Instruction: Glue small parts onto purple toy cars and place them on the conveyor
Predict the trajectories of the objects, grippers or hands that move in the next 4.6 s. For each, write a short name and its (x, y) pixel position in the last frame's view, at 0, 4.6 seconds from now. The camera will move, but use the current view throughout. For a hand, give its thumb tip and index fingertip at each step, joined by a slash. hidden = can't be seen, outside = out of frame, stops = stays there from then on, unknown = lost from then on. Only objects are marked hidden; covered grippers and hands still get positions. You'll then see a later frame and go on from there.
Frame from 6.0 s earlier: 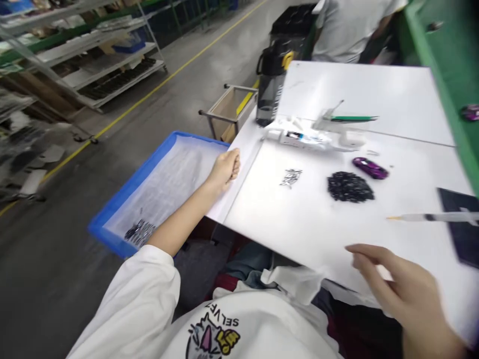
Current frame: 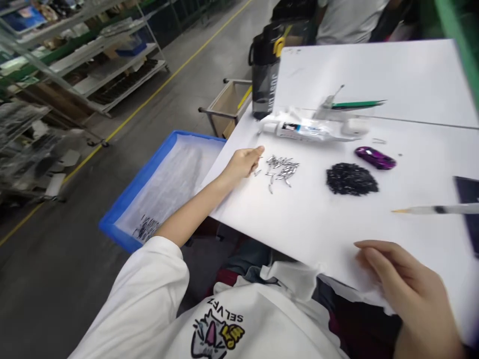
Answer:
left hand: (262, 144)/(250, 164) (148, 220)/(145, 218)

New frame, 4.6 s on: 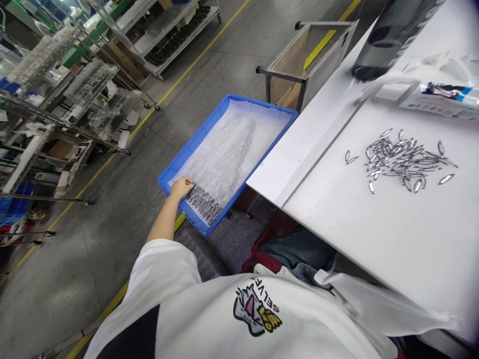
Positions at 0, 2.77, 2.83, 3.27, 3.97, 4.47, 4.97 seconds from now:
handful of small black-rimmed clear parts: (190, 186) (402, 152) (402, 152) hidden hidden hidden hidden
left hand: (194, 184)/(191, 182) (345, 152)/(345, 146) (371, 152)/(374, 146) (396, 124)/(415, 111) (415, 174)/(437, 163) outside outside

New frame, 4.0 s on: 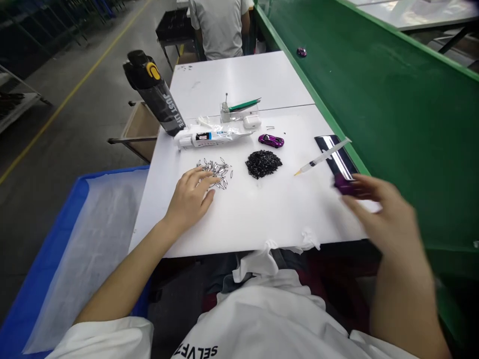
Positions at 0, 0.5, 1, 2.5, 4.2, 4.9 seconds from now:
purple toy car: (352, 186) (281, 209) (270, 216) (267, 202) stops
glue syringe with yellow tip: (323, 157) (323, 157) (323, 157) (317, 198) (315, 200) (314, 203)
left hand: (213, 190)/(218, 179) (235, 201)/(236, 187) (272, 242)/(280, 225) (261, 205)/(261, 201) stops
right hand: (343, 197)/(353, 178) (290, 216)/(284, 196) (282, 202)/(278, 190) (341, 182)/(315, 210) (325, 201)/(324, 213) (325, 196)/(314, 214)

